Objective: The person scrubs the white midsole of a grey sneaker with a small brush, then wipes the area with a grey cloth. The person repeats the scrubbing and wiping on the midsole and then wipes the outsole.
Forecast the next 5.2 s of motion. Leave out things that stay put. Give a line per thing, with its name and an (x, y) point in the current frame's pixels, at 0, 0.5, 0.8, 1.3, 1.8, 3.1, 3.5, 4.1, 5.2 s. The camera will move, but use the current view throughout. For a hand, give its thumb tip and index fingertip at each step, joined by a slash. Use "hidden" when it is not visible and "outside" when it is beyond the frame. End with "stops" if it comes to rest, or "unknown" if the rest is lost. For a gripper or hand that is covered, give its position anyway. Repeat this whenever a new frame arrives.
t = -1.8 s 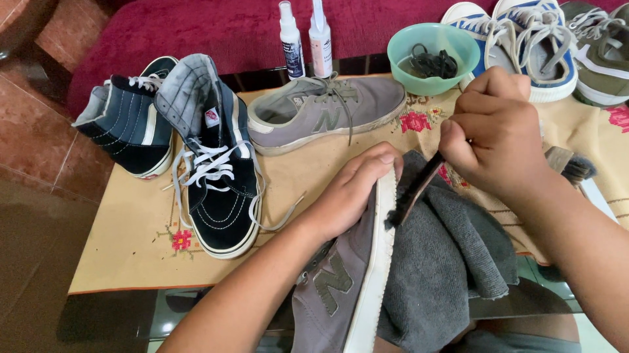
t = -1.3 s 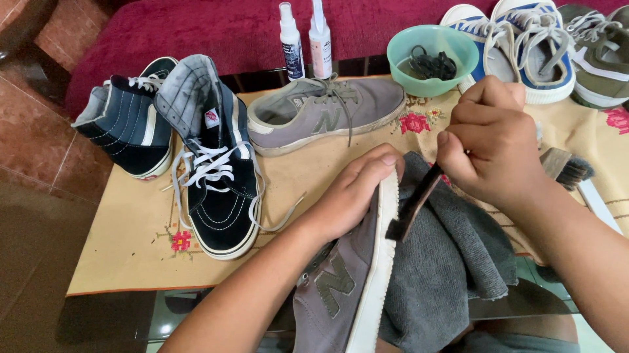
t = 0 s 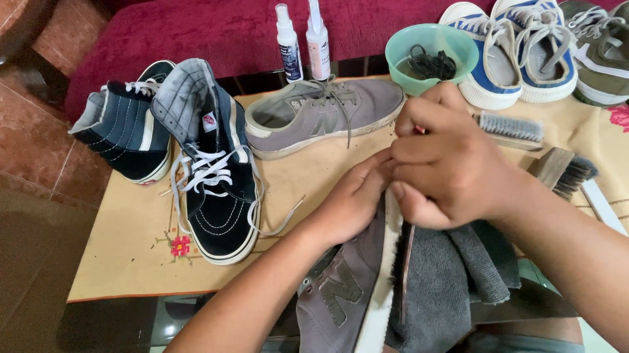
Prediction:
small slim brown brush with black bristles: (405, 247) (413, 236) (404, 260) (409, 250) (412, 220) (416, 228) (409, 228) (397, 236) (392, 217)
left hand: (392, 158)/(416, 150) (394, 162)/(397, 181) (390, 163)/(416, 161) (394, 162)/(398, 178) (395, 165)/(395, 180) (394, 165)/(391, 182) (392, 163)/(388, 182) (357, 166)/(367, 179) (353, 166)/(364, 181)
right hand: (390, 179)/(408, 177) (401, 170)/(430, 175) (386, 200)/(423, 200) (398, 186)/(422, 187) (406, 153)/(430, 162) (412, 163)/(438, 171) (402, 165)/(428, 174) (399, 164)/(420, 179) (397, 153)/(412, 176)

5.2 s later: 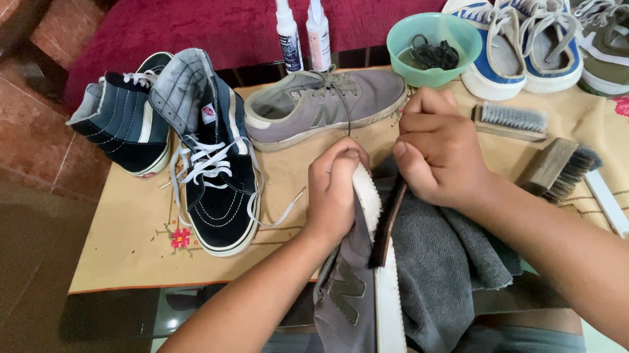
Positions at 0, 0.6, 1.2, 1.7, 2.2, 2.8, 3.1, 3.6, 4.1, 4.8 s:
small slim brown brush with black bristles: (392, 206) (398, 277) (396, 256) (391, 212) (393, 210) (396, 238) (393, 215) (394, 230) (399, 251) (396, 214)
right hand: (397, 140)/(413, 164) (381, 219)/(401, 216) (393, 194)/(407, 194) (394, 148)/(407, 160) (399, 144)/(413, 159) (393, 168)/(410, 178) (395, 149)/(416, 162) (393, 159)/(414, 170) (386, 183)/(407, 188) (398, 148)/(415, 158)

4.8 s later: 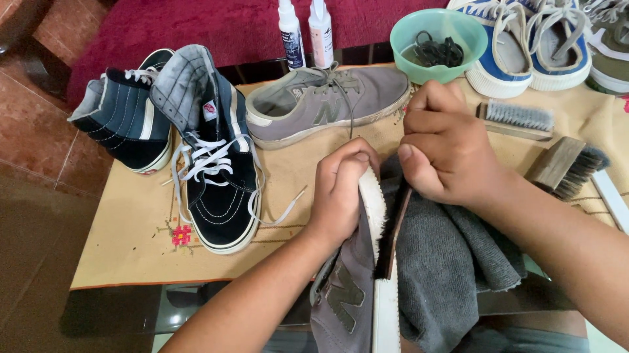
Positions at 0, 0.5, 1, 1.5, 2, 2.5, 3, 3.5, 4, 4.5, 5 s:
small slim brown brush with black bristles: (398, 214) (401, 217) (402, 229) (406, 258) (407, 259) (403, 250) (406, 224) (412, 235) (410, 262) (410, 258) (409, 228)
right hand: (401, 147)/(418, 157) (402, 150)/(420, 160) (393, 160)/(419, 172) (385, 196)/(409, 196) (387, 199)/(410, 197) (395, 187)/(422, 186) (404, 154)/(425, 163) (412, 162)/(429, 170) (399, 203)/(410, 196) (402, 198)/(411, 191) (406, 162)/(424, 165)

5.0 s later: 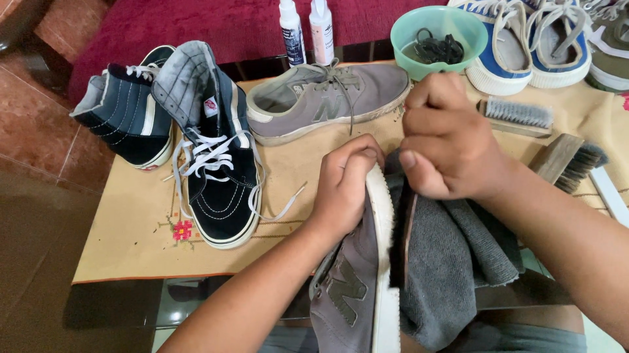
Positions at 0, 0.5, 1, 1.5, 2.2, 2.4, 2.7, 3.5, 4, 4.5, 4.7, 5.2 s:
grey laceless sneaker with white midsole: (359, 280) (356, 276) (357, 269) (354, 252) (356, 249) (358, 251) stops
small slim brown brush with black bristles: (407, 222) (406, 245) (399, 242) (371, 232) (380, 226) (379, 215) (378, 219) (379, 219) (380, 212) (377, 198) (384, 260) (384, 255)
left hand: (371, 154)/(376, 173) (366, 152)/(376, 169) (345, 147)/(359, 157) (304, 136)/(317, 145) (345, 131)/(361, 138) (366, 143)/(340, 175) (353, 139)/(331, 171) stops
right hand: (404, 157)/(423, 160) (402, 181)/(421, 176) (406, 175)/(422, 172) (374, 167)/(403, 184) (381, 162)/(411, 175) (382, 155)/(409, 175) (384, 155)/(410, 170) (380, 158)/(406, 175) (383, 151)/(406, 168) (387, 137)/(414, 159) (373, 204)/(396, 205) (372, 198)/(396, 202)

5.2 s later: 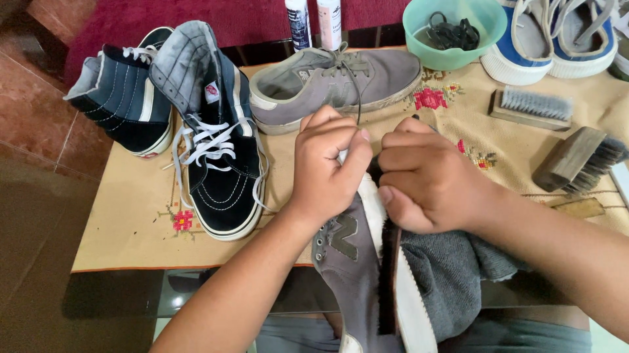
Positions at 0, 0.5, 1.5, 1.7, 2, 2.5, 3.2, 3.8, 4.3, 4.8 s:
small slim brown brush with black bristles: (392, 251) (395, 248) (396, 191) (386, 218) (394, 179) (394, 188) (389, 249) (394, 177) (396, 186) (396, 201)
left hand: (364, 131)/(340, 163) (362, 130)/(340, 164) (356, 131)/(353, 169) (352, 127)/(347, 166) (354, 129)/(351, 167) (353, 129)/(351, 166) (355, 131)/(337, 165) (356, 132)/(342, 166) (357, 131)/(352, 170) (354, 130)/(349, 170)
right hand: (381, 191)/(405, 196) (383, 186)/(405, 194) (393, 135)/(414, 157) (385, 152)/(409, 173) (402, 120)/(421, 144) (398, 129)/(419, 153) (380, 184)/(405, 192) (404, 119)/(428, 141) (403, 124)/(429, 146) (399, 137)/(423, 155)

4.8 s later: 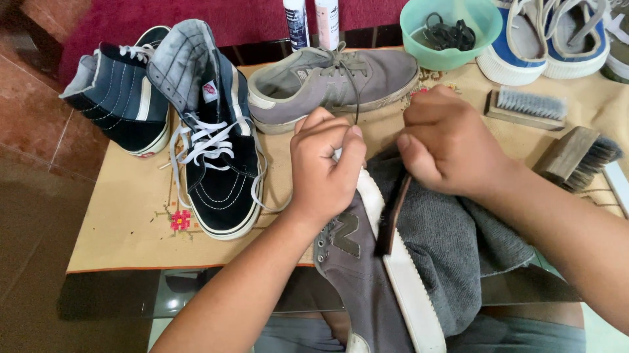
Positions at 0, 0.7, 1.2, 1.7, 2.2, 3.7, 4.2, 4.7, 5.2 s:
grey laceless sneaker with white midsole: (365, 250) (365, 251) (366, 252) (368, 251) (366, 251) (363, 242) (354, 243) (352, 242) (350, 247)
small slim brown brush with black bristles: (397, 200) (398, 228) (397, 203) (393, 176) (398, 142) (386, 162) (388, 185) (398, 229) (397, 223)
left hand: (356, 129)/(351, 168) (359, 131)/(340, 165) (361, 132)/(342, 167) (361, 130)/(346, 164) (360, 128)/(357, 169) (354, 107)/(366, 148) (359, 107)/(367, 149) (365, 111)/(364, 151) (376, 115)/(367, 156)
right hand: (400, 136)/(425, 154) (391, 166)/(412, 173) (394, 142)/(417, 157) (404, 115)/(430, 137) (422, 88)/(447, 115) (400, 105)/(412, 133) (387, 121)/(405, 147) (378, 163)/(398, 177) (386, 157)/(402, 170)

